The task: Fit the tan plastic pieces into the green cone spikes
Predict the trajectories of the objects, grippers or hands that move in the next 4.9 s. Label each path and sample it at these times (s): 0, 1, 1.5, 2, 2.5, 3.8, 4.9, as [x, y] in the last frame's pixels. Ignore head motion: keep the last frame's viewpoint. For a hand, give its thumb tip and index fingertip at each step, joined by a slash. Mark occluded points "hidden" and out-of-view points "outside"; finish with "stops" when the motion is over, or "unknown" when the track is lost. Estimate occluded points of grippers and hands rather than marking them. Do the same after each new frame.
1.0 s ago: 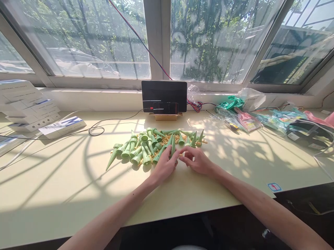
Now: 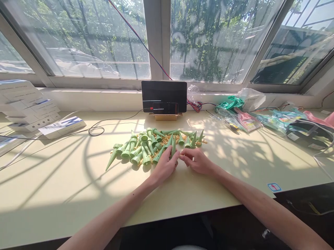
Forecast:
right hand: [180, 157]/[182, 162] [179, 158]/[179, 160] [180, 158]/[180, 160] [180, 157]/[180, 162] [179, 159]/[178, 159] [179, 158]/[180, 162] [182, 154]/[182, 152]

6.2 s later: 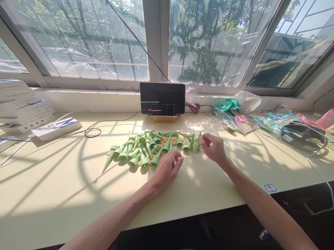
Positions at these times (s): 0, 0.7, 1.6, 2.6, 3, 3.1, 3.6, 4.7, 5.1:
green cone spike: [186, 144] [186, 144] [186, 144] [187, 148] [187, 151] [187, 151] [182, 152] [177, 148] [178, 149]
left hand: [182, 158]/[181, 162] [182, 159]/[181, 163] [184, 164]/[183, 170] [185, 165]/[184, 171] [184, 163]/[184, 169] [184, 161]/[183, 167] [183, 154]/[178, 154] [182, 154]/[176, 149] [177, 149]/[178, 147]
right hand: [202, 138]/[204, 145] [198, 140]/[201, 145] [188, 149]/[185, 148] [188, 152]/[183, 146] [189, 154]/[183, 148] [189, 154]/[183, 148] [186, 155]/[182, 152] [182, 158]/[179, 151] [183, 157]/[180, 150]

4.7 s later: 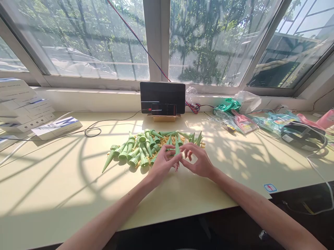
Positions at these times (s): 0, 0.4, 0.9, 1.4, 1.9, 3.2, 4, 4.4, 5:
green cone spike: [177, 147] [178, 149] [178, 150] [179, 149] [164, 134] [165, 137] [166, 137] [165, 137] [162, 136]
left hand: [182, 153]/[176, 149] [177, 149]/[178, 146] [177, 149]/[178, 148] [179, 150]/[179, 147] [168, 142]/[165, 137] [171, 145]/[167, 139] [170, 145]/[168, 140] [168, 145]/[168, 139] [163, 144]/[164, 137]
right hand: [182, 158]/[179, 151] [183, 156]/[181, 150] [183, 156]/[180, 148] [184, 153]/[182, 149] [188, 145]/[186, 159] [171, 159]/[169, 160] [172, 157]/[172, 161] [171, 154]/[171, 155] [175, 147]/[173, 146]

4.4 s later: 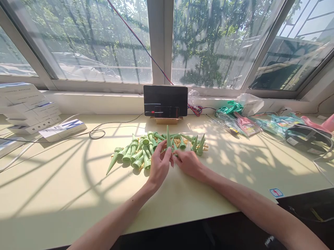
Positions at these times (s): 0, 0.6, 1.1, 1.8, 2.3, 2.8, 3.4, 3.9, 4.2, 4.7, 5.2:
right hand: [174, 156]/[174, 157] [178, 149]/[176, 148] [177, 151]/[174, 150] [178, 150]/[176, 148] [179, 150]/[177, 149] [180, 149]/[178, 149] [177, 151]/[177, 147] [176, 151]/[177, 149] stops

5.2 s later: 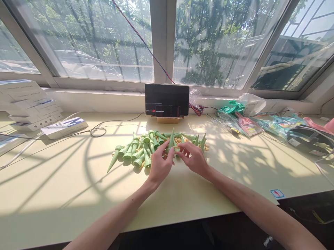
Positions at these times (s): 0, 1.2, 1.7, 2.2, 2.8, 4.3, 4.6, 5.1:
green cone spike: [172, 141] [171, 139] [173, 144] [174, 145] [174, 144] [177, 145] stops
left hand: [175, 148]/[172, 140] [174, 147]/[172, 138] [179, 152]/[175, 140] [181, 154]/[176, 141] [177, 150]/[175, 141] [180, 153]/[178, 142] stops
right hand: [176, 152]/[177, 149] [178, 148]/[177, 146] [179, 147]/[180, 155] [179, 147]/[181, 157] [178, 145]/[183, 157] [180, 145]/[185, 155] stops

